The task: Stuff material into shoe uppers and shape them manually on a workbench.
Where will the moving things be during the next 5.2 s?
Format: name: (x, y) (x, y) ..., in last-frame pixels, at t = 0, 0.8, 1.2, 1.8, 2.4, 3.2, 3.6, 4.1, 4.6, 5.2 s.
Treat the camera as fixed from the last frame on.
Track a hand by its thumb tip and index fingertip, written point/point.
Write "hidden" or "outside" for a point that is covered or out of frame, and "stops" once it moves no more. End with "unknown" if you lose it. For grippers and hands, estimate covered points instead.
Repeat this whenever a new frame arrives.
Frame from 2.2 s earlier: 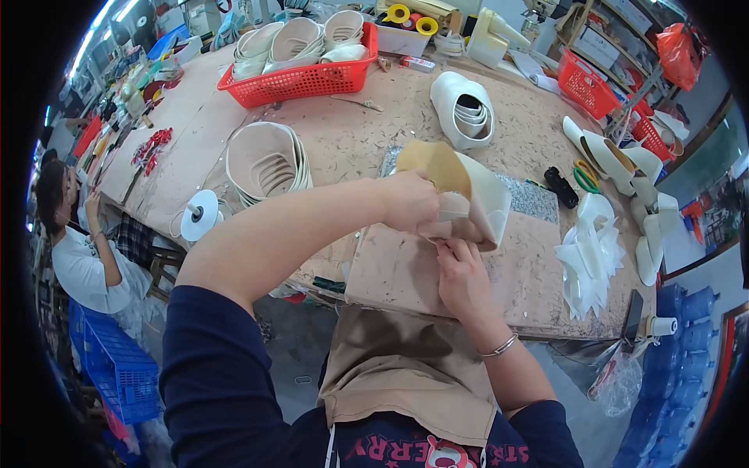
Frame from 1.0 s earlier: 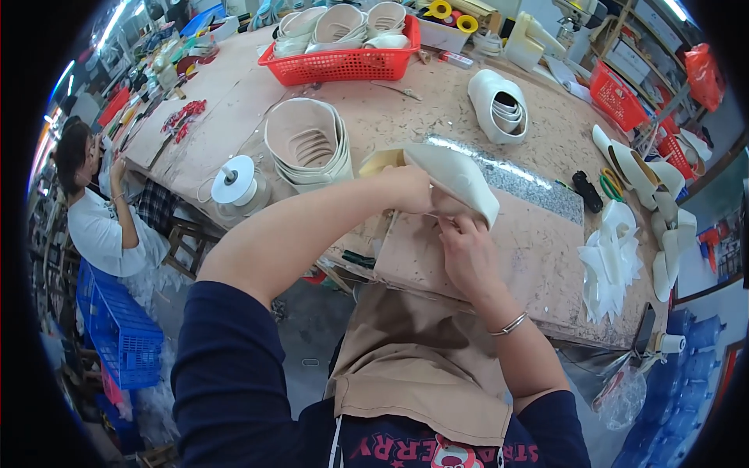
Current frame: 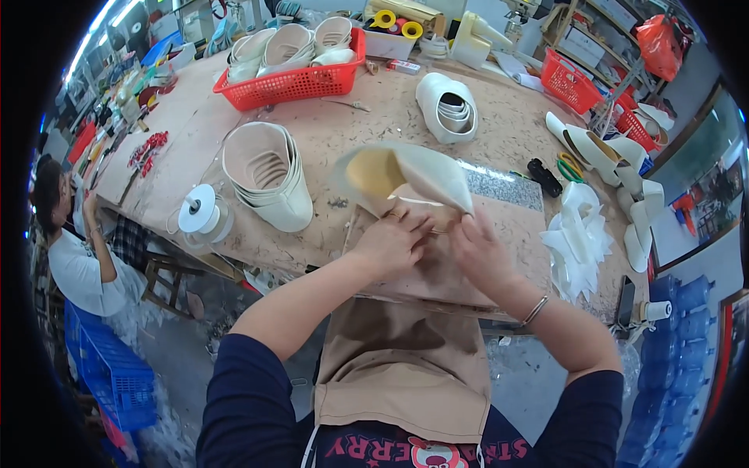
cream shoe upper with tan lining: (407, 181) (424, 177) (427, 166) (449, 181) (461, 229) (445, 194) (449, 214) (447, 210) (450, 219) (456, 207)
left hand: (427, 250)/(434, 227) (465, 258)/(469, 233) (406, 243)/(414, 237) (400, 255)/(408, 244) (422, 224)/(413, 224) (424, 303)/(420, 264) (426, 307)/(414, 265) (428, 306)/(419, 263) (427, 315)/(428, 267) (433, 313)/(438, 260)
right hand: (460, 247)/(457, 235) (474, 179)/(471, 177) (440, 221)/(443, 200) (432, 241)/(436, 234) (415, 243)/(405, 234) (422, 250)/(418, 244) (413, 260)/(404, 254) (456, 256)/(451, 243) (456, 254)/(452, 242) (471, 261)/(466, 246)

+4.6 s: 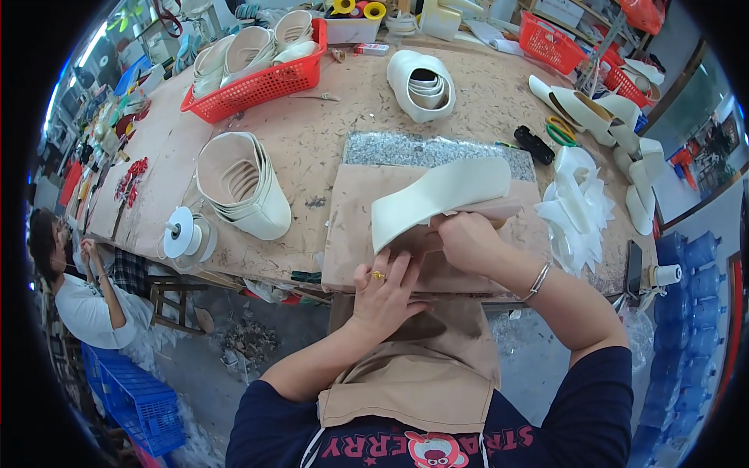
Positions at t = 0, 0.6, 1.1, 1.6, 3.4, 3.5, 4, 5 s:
cream shoe upper with tan lining: (435, 201) (439, 188) (446, 202) (442, 200) (445, 201) (445, 192) (452, 167) (439, 188)
left hand: (424, 305)/(417, 257) (430, 302)/(427, 247) (431, 303)/(435, 248) (453, 303)/(450, 247) (356, 254)/(353, 243) (357, 247)/(357, 236) (436, 250)/(439, 231) (420, 221)/(419, 203)
right hand: (446, 238)/(441, 225) (462, 245)/(455, 229) (459, 235)/(466, 228) (476, 239)/(478, 231) (388, 268)/(400, 228) (385, 254)/(391, 218) (469, 183)/(438, 196) (404, 267)/(418, 262)

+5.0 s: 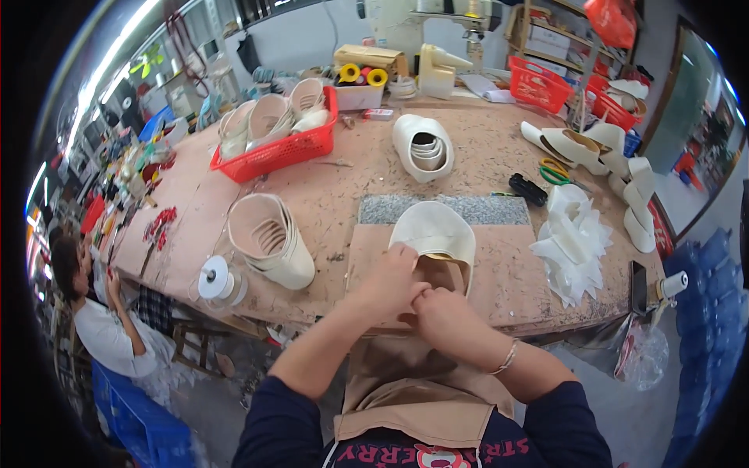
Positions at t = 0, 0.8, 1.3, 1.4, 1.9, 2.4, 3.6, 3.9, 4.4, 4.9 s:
cream shoe upper with tan lining: (435, 243) (415, 296) (414, 307) (422, 300) (412, 291) (423, 300) (435, 295) (433, 294) (438, 287) (445, 301)
left hand: (422, 272)/(419, 257) (394, 273)/(398, 263) (392, 275)/(393, 267) (395, 292)/(397, 283) (414, 323)/(403, 293) (415, 318)/(419, 306) (434, 299)/(446, 279) (437, 296)/(444, 281) (445, 299)/(450, 287) (483, 321)/(497, 298)
right hand: (410, 312)/(423, 307) (444, 268)/(440, 260) (409, 281)/(400, 247) (414, 283)/(414, 264) (415, 276)/(417, 271) (441, 286)/(445, 267) (462, 273)/(459, 259) (465, 278)/(460, 256) (473, 275)/(465, 253) (505, 291)/(517, 279)

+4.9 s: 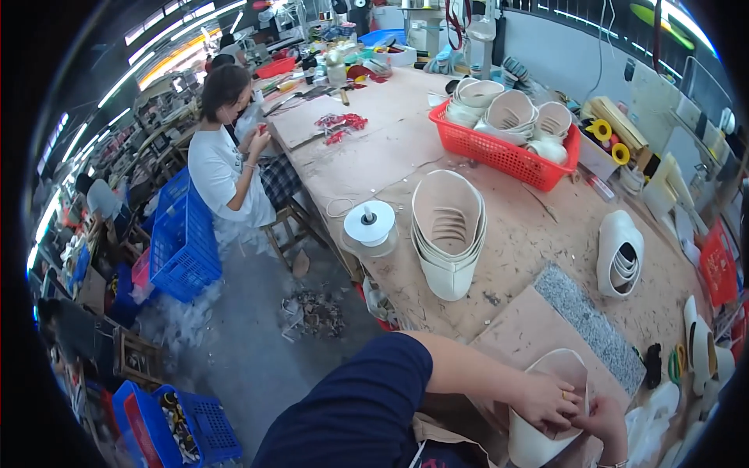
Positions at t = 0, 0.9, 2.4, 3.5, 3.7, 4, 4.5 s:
cream shoe upper with tan lining: (548, 409) (573, 361) (460, 203) stops
cream shoe upper with tan lining: hidden hidden hidden hidden (622, 363) (553, 378) (543, 355)
left hand: (539, 433)/(565, 425) (548, 416)/(558, 400) (490, 400)/(511, 384) (484, 411)/(507, 396) (506, 395)/(521, 367) (530, 420)/(565, 393) (541, 395)/(562, 364)
right hand: (572, 424)/(586, 421) (584, 416)/(580, 416) (551, 390)/(554, 395) unknown

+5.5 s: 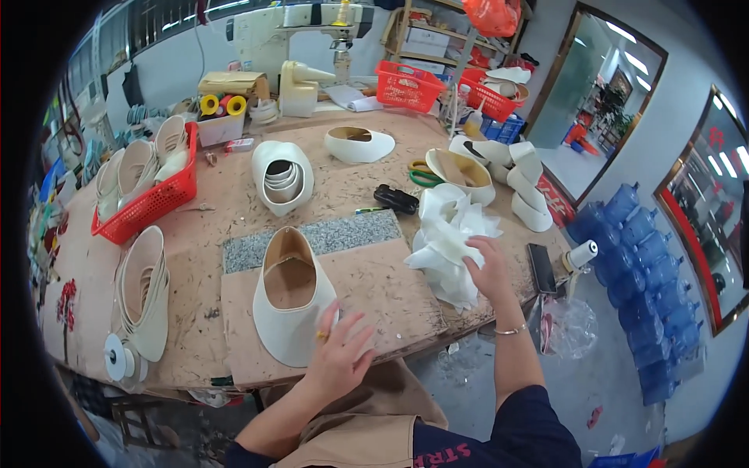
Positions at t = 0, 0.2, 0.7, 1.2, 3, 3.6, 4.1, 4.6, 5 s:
thin white toe stiffener sheet: hidden hidden (446, 275) (441, 282) hidden hidden (387, 337) (319, 343) (310, 341)
left hand: (371, 351)/(372, 327) (422, 303)/(424, 276) (443, 240)/(435, 245) (446, 243)/(444, 248) (452, 234)/(454, 233) (472, 270)/(474, 260) (369, 358)/(361, 341) (295, 355)/(274, 332) (288, 346)/(266, 318)
right hand: (469, 256)/(474, 243) (439, 251)/(442, 237) (448, 255)/(451, 255) (450, 254)/(453, 252) unknown

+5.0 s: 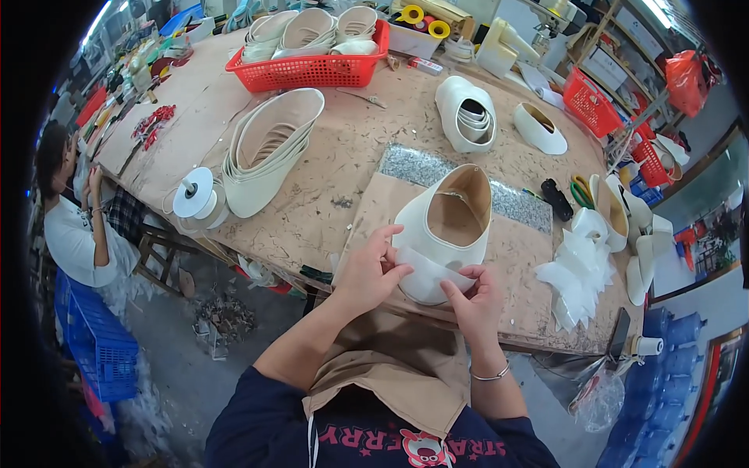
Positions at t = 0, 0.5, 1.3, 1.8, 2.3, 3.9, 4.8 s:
cream shoe upper with tan lining: (445, 232) (445, 232) (441, 233) (396, 264) (463, 244) (393, 191) (454, 219)
left hand: (408, 270)/(402, 232) (384, 231)/(387, 204) (398, 314)/(401, 254) (387, 203)/(399, 191) (373, 209)/(435, 197) (337, 180)/(377, 169) (425, 234)/(437, 227)
right hand: (445, 283)/(461, 273) (440, 284)/(454, 272) (426, 312)/(427, 282) (431, 294)/(413, 293) (494, 211)/(482, 204) (435, 232)/(438, 217) (487, 277)/(473, 255)

